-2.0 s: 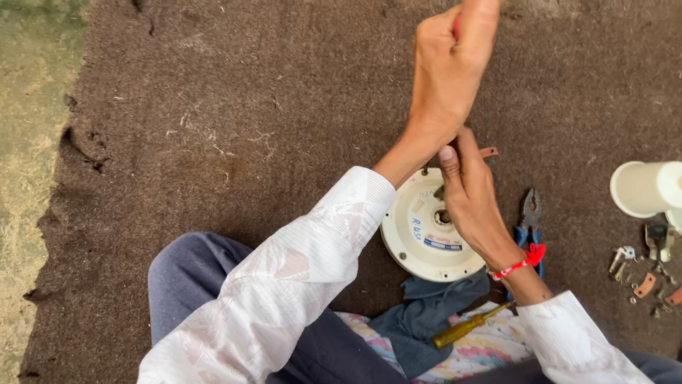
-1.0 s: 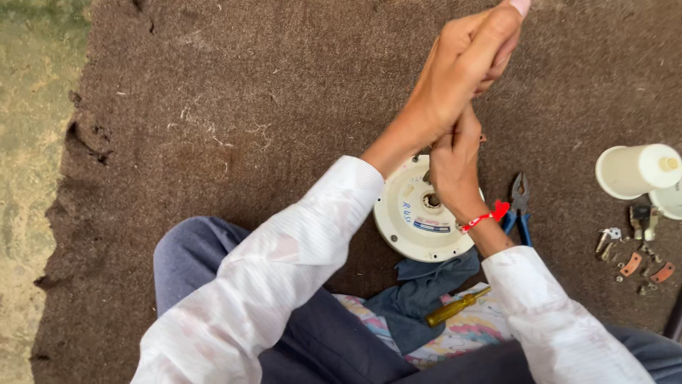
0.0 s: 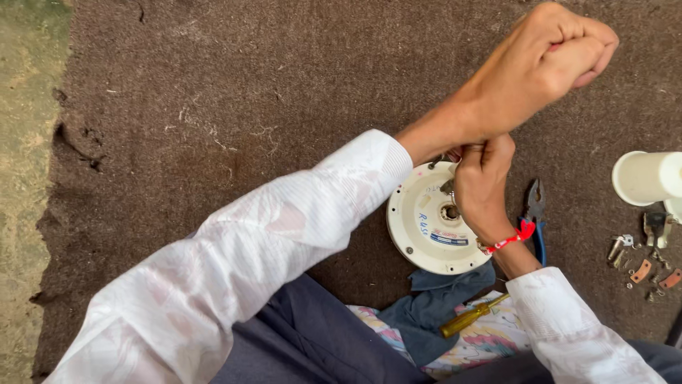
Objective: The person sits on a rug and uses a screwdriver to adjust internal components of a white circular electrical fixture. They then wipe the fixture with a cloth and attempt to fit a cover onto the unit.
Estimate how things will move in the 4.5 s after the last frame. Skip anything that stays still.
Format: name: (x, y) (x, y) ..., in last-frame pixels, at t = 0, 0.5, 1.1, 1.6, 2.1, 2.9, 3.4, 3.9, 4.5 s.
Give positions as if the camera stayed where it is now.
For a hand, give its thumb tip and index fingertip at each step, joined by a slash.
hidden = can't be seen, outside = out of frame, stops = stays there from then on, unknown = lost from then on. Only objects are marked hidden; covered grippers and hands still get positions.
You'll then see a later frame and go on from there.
red-handled screwdriver: (522, 85) (532, 78) (489, 70) (480, 78) (503, 114) (529, 72) (514, 84) (520, 91) (527, 81)
left hand: (592, 50)/(553, 73) (592, 39)/(566, 65) (520, 22)/(508, 56) (505, 28)/(486, 59) (620, 79)/(654, 53) (612, 25)/(605, 51) (558, 13)/(569, 33) (633, 47)/(553, 91) (639, 38)/(597, 63)
right hand: (474, 133)/(462, 147) (469, 138)/(492, 119) (447, 129)/(444, 126) (467, 130)/(478, 122) (487, 121)/(484, 121) (495, 104)/(485, 114) (453, 129)/(461, 122) (490, 123)/(485, 109) (472, 117)/(476, 101)

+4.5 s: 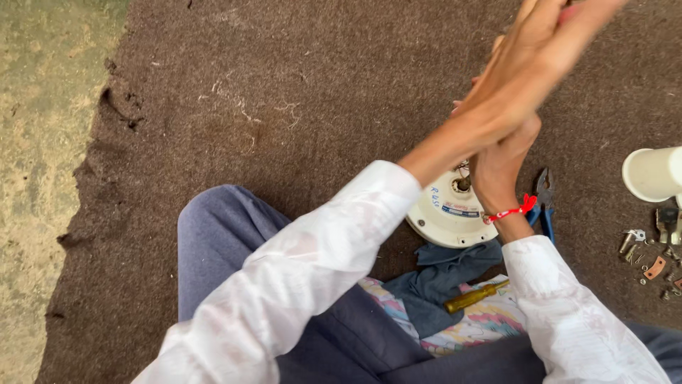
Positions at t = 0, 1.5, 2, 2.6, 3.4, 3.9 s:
red-handled screwdriver: (517, 71) (502, 71) (496, 72) (508, 71) (497, 69) (495, 66)
left hand: (604, 24)/(575, 53) (519, 51)/(536, 4) (534, 69)/(498, 34) (508, 51)/(537, 12) (519, 69)/(508, 17) (503, 65)/(504, 28)
right hand: (469, 108)/(473, 94) (498, 72)/(488, 83) (479, 98)/(489, 66) (489, 91)/(493, 67) (467, 101)/(475, 87) (483, 99)/(481, 66)

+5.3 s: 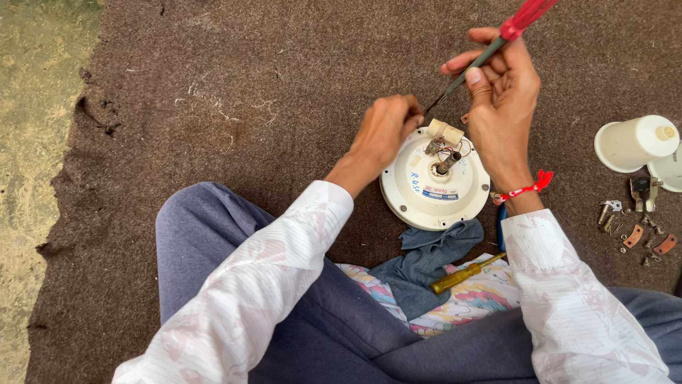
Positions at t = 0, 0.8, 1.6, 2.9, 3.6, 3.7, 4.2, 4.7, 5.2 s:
red-handled screwdriver: (493, 47) (331, 146) (317, 161) stops
small dark screw: (419, 124) (294, 142) stops
left hand: (417, 121)/(416, 116) (297, 139)/(289, 133) (369, 177)/(368, 172) (378, 205)/(379, 197) stops
right hand: (471, 71)/(474, 33) (323, 153)/(327, 136) (406, 211)/(411, 199) (413, 210)/(424, 210) (423, 215)/(411, 204) (421, 213)/(418, 200) (417, 214)/(420, 205) (415, 215)/(411, 208) (415, 215)/(413, 205)

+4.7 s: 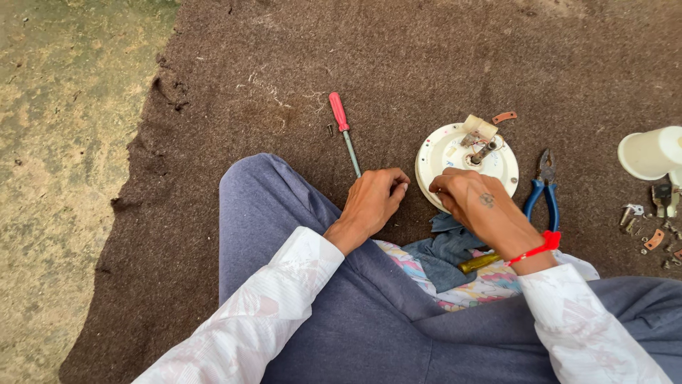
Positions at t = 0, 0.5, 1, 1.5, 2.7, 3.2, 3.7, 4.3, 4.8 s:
white round motor housing: (467, 169) (467, 169) (467, 169) (467, 169) (467, 169) (467, 169) (465, 179) (450, 149) (461, 149)
small dark screw: (436, 192) (437, 192) (438, 193) (440, 193) (308, 116) (317, 129) (327, 142) stops
small dark screw: (514, 179) (514, 179) (514, 179) (514, 179) (514, 179) (514, 179) (514, 179) (514, 179) (451, 184)
left hand: (403, 186)/(404, 179) (402, 185)/(403, 179) (403, 186)/(404, 179) (402, 178)/(403, 172) (304, 121)/(306, 109) (323, 136)/(326, 125) (447, 215)/(434, 212) (402, 151)/(393, 123) (399, 177)/(401, 149)
right hand: (439, 193)/(435, 188) (439, 194)/(438, 185) (444, 193)/(437, 187) (444, 191)/(441, 182) (329, 123)/(315, 114) (444, 148)/(443, 136) (532, 180)/(535, 171) (458, 200)/(450, 194) (447, 185)/(459, 189)

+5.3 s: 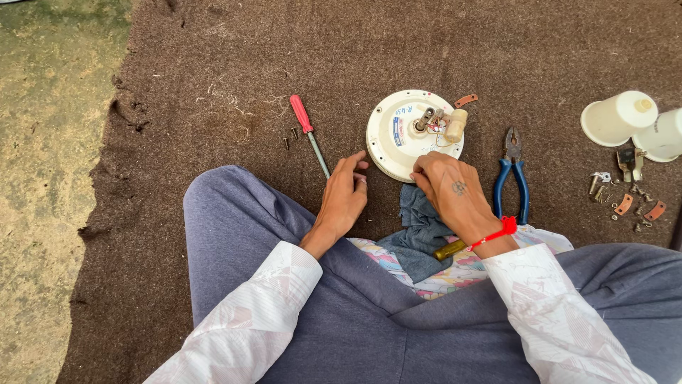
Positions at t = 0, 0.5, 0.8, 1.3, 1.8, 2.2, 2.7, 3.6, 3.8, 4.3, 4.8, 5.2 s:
red-handled screwdriver: (315, 145) (315, 145) (315, 145) (327, 154) (360, 171) stops
left hand: (362, 182)/(363, 153) (362, 183)/(366, 154) (358, 179)/(363, 154) (342, 179)/(325, 152) (330, 149)/(328, 144) (285, 143)/(283, 134) (292, 142)/(289, 137) (289, 120)/(285, 111) (334, 142)/(332, 132) (357, 169)/(357, 158) stops

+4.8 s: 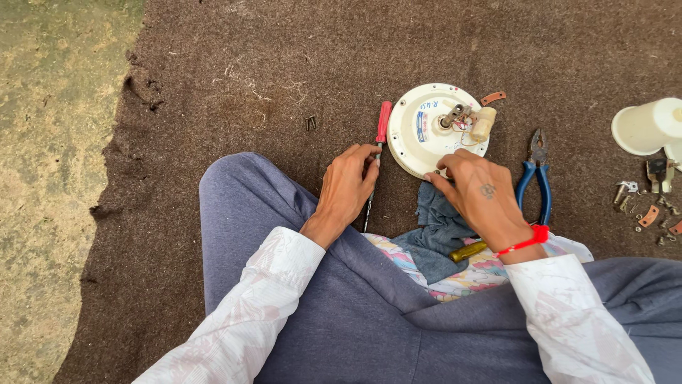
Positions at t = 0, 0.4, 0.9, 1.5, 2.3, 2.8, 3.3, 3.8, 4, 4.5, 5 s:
blue-grey cloth: (436, 235) (436, 235) (436, 235) (436, 235) (436, 235) (436, 235) (436, 235) (436, 235) (436, 235) (444, 224) (459, 208)
small dark screw: (438, 172) (438, 173) (433, 160) (340, 109) (311, 107) (312, 114) (313, 122) stops
left hand: (376, 162)/(378, 150) (376, 162)/(377, 152) (375, 160)/(377, 149) (291, 98)/(294, 90) (298, 98)/(299, 92) (307, 104)/(310, 96) (392, 142)/(389, 120) (397, 146)/(390, 119) (392, 143)/(389, 118) (393, 149)/(387, 117) (400, 149)/(395, 118)
right hand: (435, 177)/(442, 169) (437, 176)/(440, 171) (441, 162)/(433, 152) (344, 102)/(337, 96) (323, 108)/(312, 101) (395, 151)/(389, 141) (503, 160)/(513, 135) (446, 178)/(483, 128) (447, 180)/(479, 132) (460, 200)/(470, 182) (467, 174)/(479, 150)

